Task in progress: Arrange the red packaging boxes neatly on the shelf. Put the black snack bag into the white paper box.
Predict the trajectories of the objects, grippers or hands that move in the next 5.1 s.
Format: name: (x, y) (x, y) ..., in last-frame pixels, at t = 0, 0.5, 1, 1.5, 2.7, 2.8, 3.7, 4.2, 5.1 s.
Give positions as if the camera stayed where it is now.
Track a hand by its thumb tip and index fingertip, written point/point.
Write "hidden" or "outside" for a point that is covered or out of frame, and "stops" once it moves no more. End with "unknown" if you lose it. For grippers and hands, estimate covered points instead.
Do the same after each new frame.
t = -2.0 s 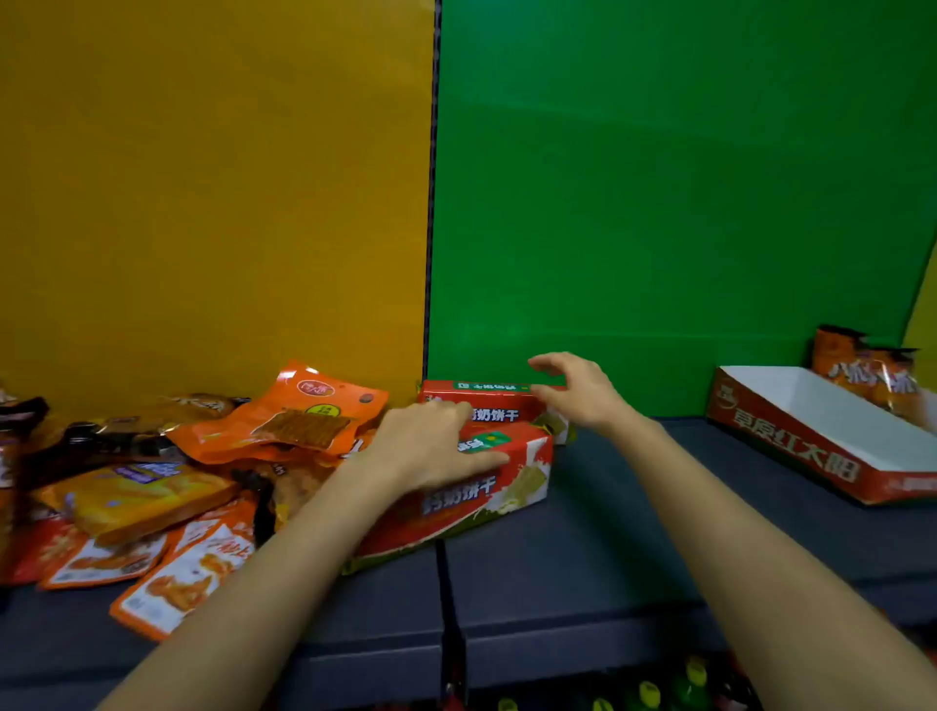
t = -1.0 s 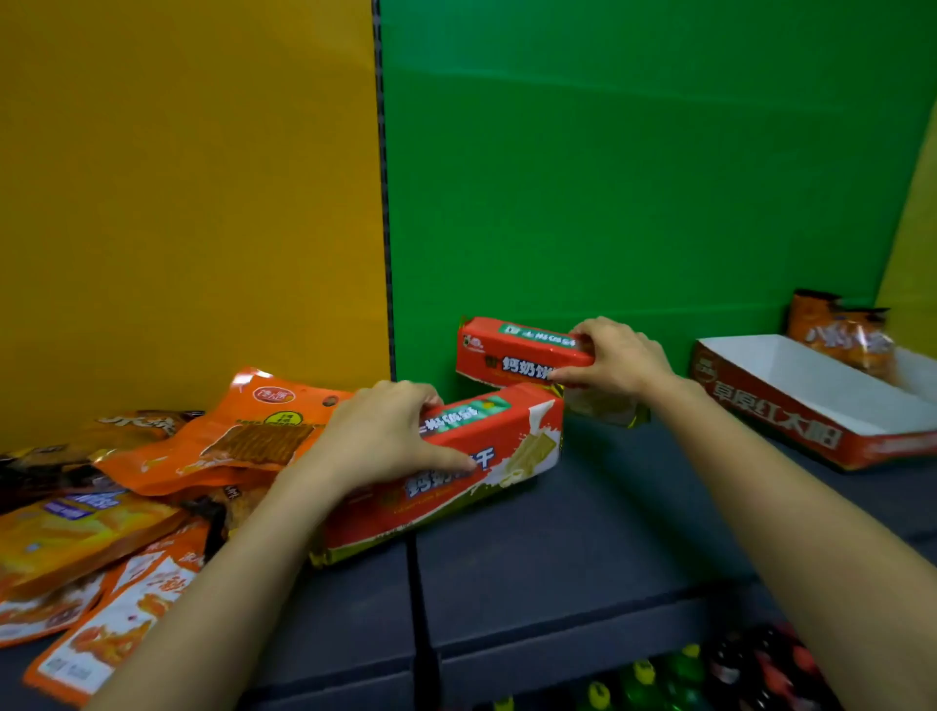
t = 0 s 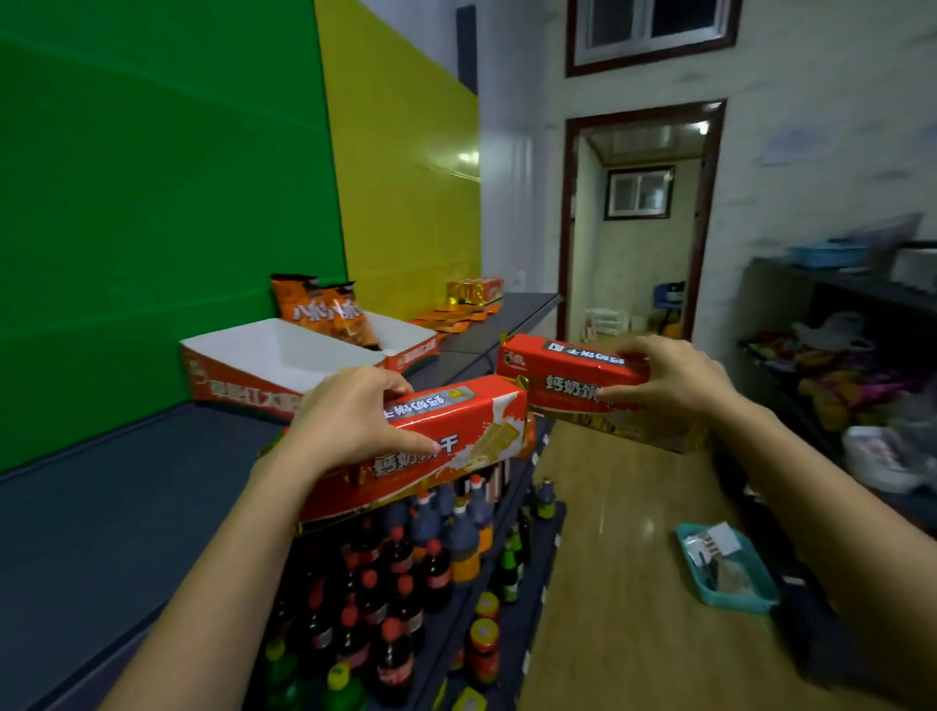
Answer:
red biscuit box: (414, 452) (541, 353) (551, 310) (559, 292) (516, 285) (511, 289) (519, 272) (512, 274) (539, 263)
red biscuit box: (600, 388) (646, 323) (628, 297) (618, 275) (551, 262) (550, 266) (534, 279) (523, 285) (545, 270)
left hand: (450, 446)/(416, 390) (570, 347)/(538, 327) (566, 305)/(545, 291) (570, 288)/(548, 277) (517, 284)/(502, 276) (511, 285)/(501, 277) (513, 273)/(496, 276) (507, 274)/(493, 280) (540, 270)/(531, 279)
right hand: (588, 393)/(606, 352) (643, 324)/(653, 303) (623, 296)/(632, 283) (616, 275)/(621, 262) (558, 265)/(546, 256) (555, 269)/(545, 260) (530, 268)/(518, 259) (521, 271)/(510, 281) (536, 268)/(529, 267)

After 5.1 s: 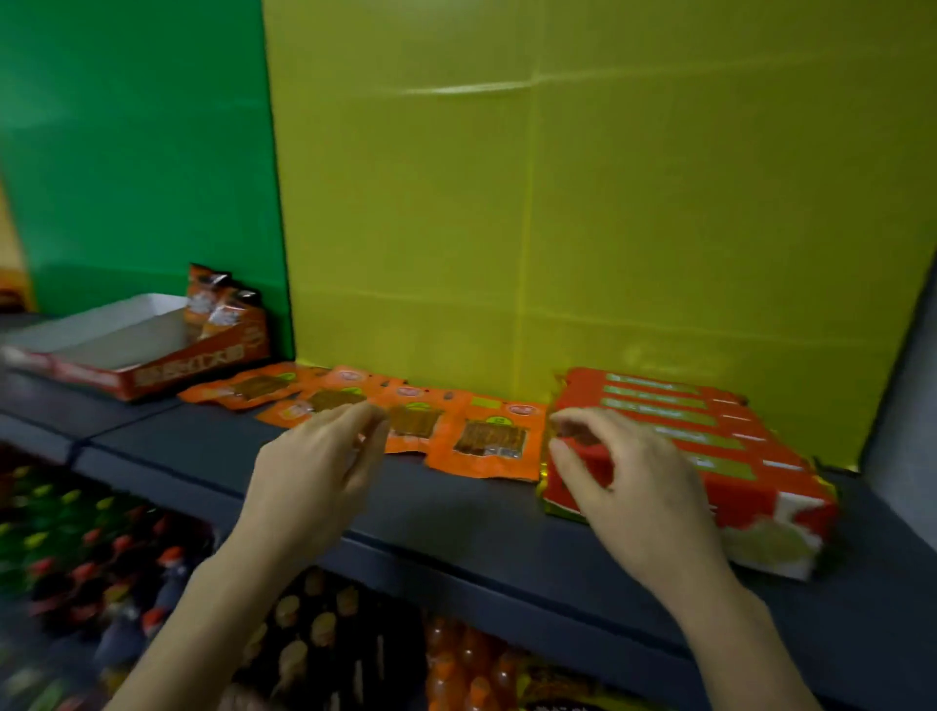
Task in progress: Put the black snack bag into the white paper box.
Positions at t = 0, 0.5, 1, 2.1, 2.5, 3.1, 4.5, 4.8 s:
left hand: (394, 424)/(392, 438) outside outside outside outside outside outside outside
right hand: (547, 437)/(543, 414) outside outside outside outside outside outside outside

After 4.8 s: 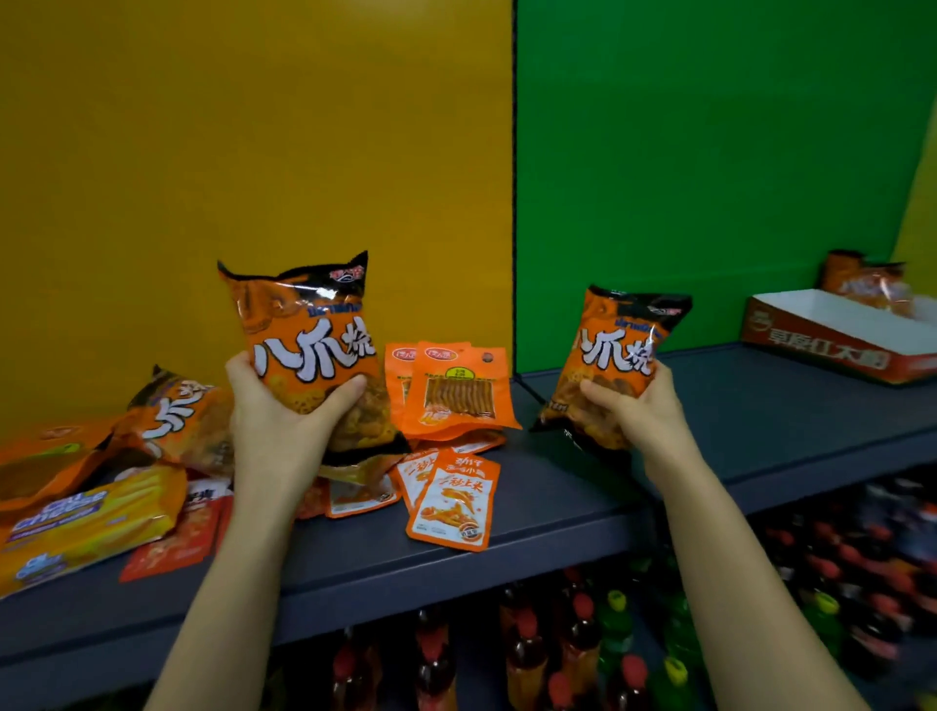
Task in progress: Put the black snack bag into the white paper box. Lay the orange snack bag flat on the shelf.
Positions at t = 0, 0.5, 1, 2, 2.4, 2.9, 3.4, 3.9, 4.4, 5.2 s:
black and orange snack bag: (315, 364) (676, 350) outside outside outside (921, 298) (908, 300) (922, 297) outside hidden
black and orange snack bag: (612, 367) (897, 381) outside outside outside outside outside outside outside hidden
left hand: (364, 377)/(278, 335) (729, 362)/(652, 324) outside outside outside (926, 307)/(886, 285) (906, 312)/(855, 283) (899, 300)/(860, 278) outside outside
right hand: (575, 383)/(618, 356) (889, 378)/(885, 362) outside outside outside outside outside/(935, 271) outside outside outside/(890, 489)

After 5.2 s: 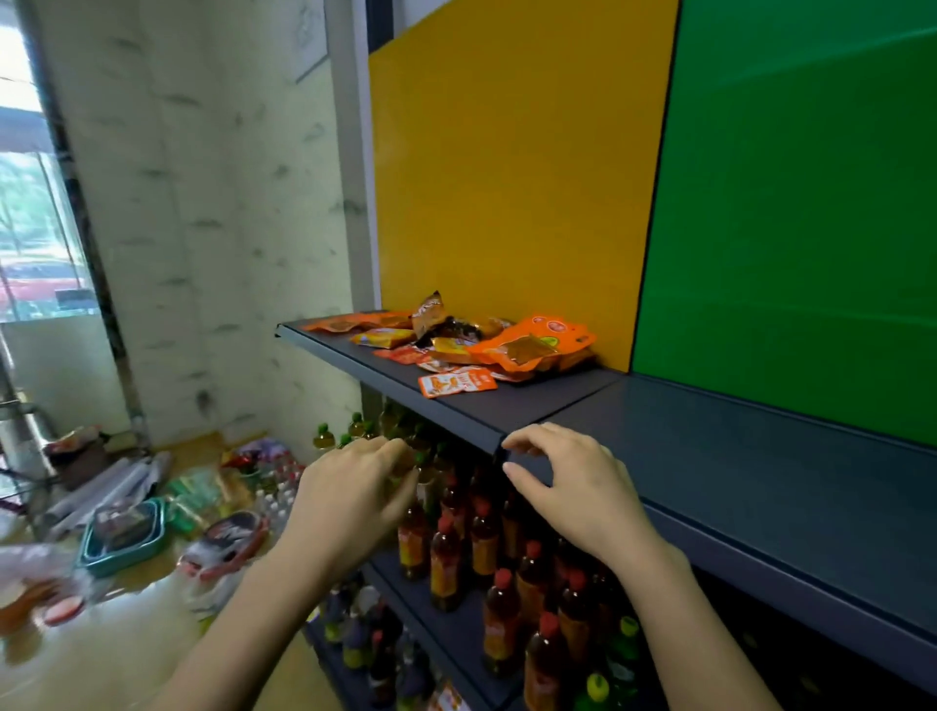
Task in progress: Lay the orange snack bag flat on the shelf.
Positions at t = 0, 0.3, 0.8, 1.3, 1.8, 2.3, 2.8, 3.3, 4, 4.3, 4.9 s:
flat orange snack packet: (536, 346) (536, 346) (536, 346) (536, 346) (533, 352) (579, 331) (569, 344) (571, 354) (568, 378) (573, 386) (633, 409)
flat orange snack packet: hidden hidden (514, 326) (514, 326) (511, 326) (530, 363) (528, 375) (517, 394) (496, 413) (500, 415) (533, 374)
left hand: (420, 469)/(406, 476) (376, 428)/(370, 438) (432, 352)/(433, 356) (490, 327)/(494, 322) (504, 317)/(506, 314) (518, 326)/(508, 314) (519, 343)/(522, 316) (510, 350)/(508, 330) (495, 387)/(483, 372) (500, 388)/(497, 381) (535, 329)/(532, 327)
right hand: (503, 457)/(496, 435) (436, 423)/(436, 410) (459, 354)/(464, 348) (518, 339)/(529, 335) (541, 346)/(553, 362) (599, 325)/(600, 331) (597, 336)/(585, 342) (592, 346)/(592, 355) (590, 374)/(592, 383) (597, 383)/(600, 391) (661, 420)/(674, 426)

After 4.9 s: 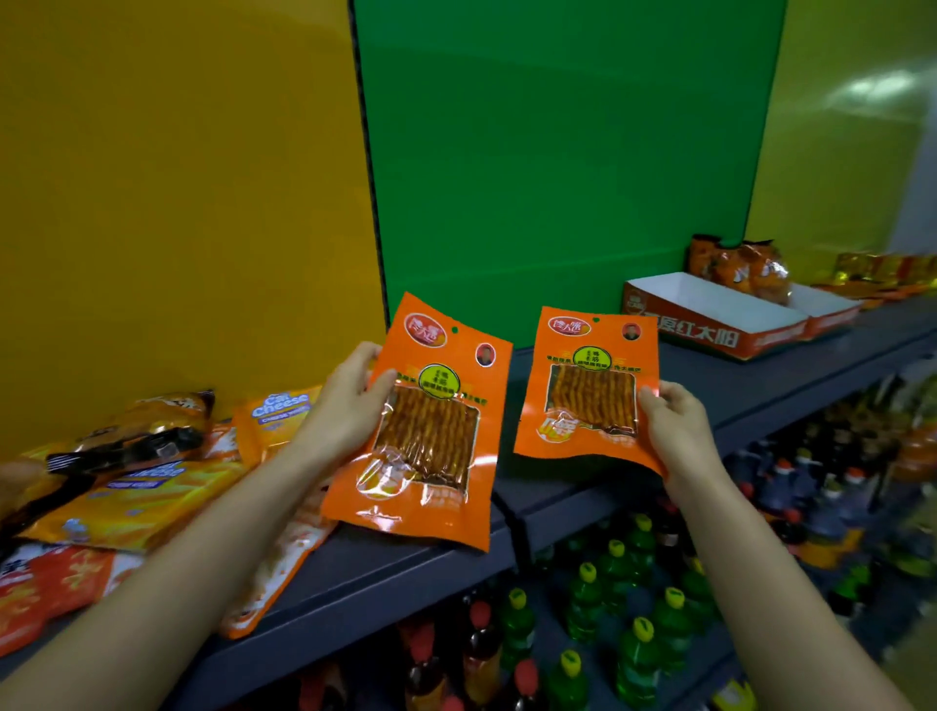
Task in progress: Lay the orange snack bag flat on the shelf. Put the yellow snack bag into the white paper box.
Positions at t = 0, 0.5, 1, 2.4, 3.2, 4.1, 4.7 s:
flat orange snack packet: (591, 388) (925, 366) outside outside (926, 300) outside hidden
flat orange snack packet: (425, 428) (752, 366) outside (910, 299) (894, 312) outside hidden
left hand: (398, 366)/(402, 363) (701, 321)/(704, 315) (904, 320)/(894, 317) (859, 289)/(852, 292) (845, 306)/(827, 306) (898, 309)/(891, 323) outside
right hand: (643, 379)/(632, 381) outside outside outside/(925, 286) (904, 298)/(904, 306) (916, 303)/(892, 301) (934, 368)/(900, 367)

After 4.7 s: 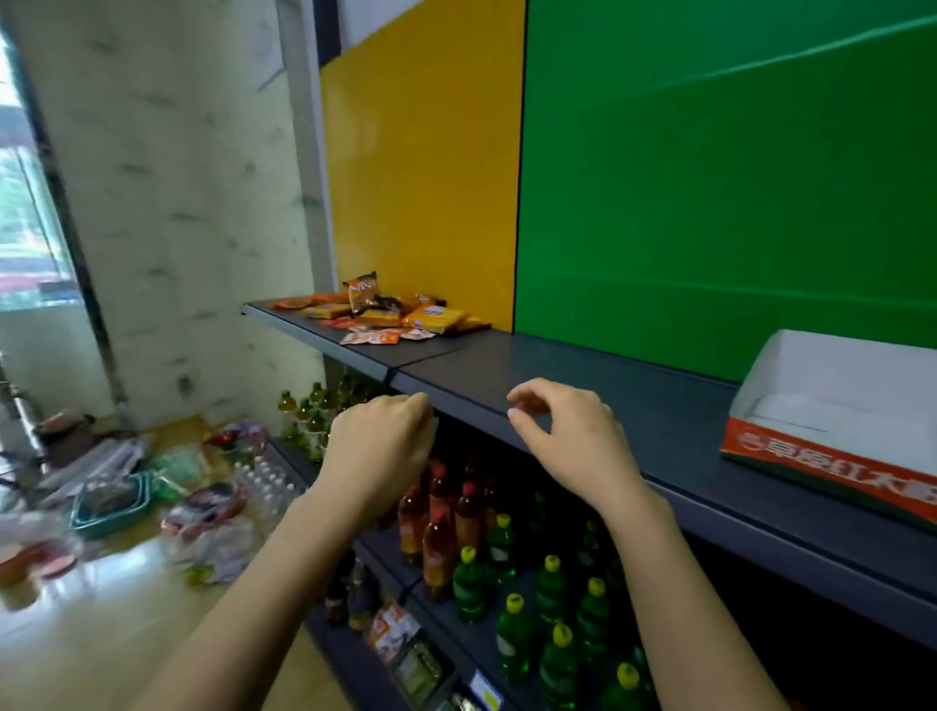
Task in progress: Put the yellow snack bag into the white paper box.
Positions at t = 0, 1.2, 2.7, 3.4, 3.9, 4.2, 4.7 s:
yellow Cal Cheese wafer pack: (435, 318) (435, 318) (466, 294) (470, 309) (481, 311) (514, 325) (710, 394)
yellow Cal Cheese wafer pack: (470, 324) (470, 324) (452, 320) (467, 323) (469, 294) (507, 309) (644, 360)
left hand: (439, 405)/(421, 415) (382, 309)/(382, 312) (440, 305)/(436, 299) (448, 317)/(452, 312) (452, 284)/(447, 281) (479, 297)/(480, 292) (598, 336)/(601, 330)
right hand: (511, 403)/(506, 391) (413, 313)/(418, 311) (469, 294)/(467, 301) (473, 308)/(471, 313) (479, 315)/(481, 321) (515, 331)/(513, 338) (723, 404)/(719, 416)

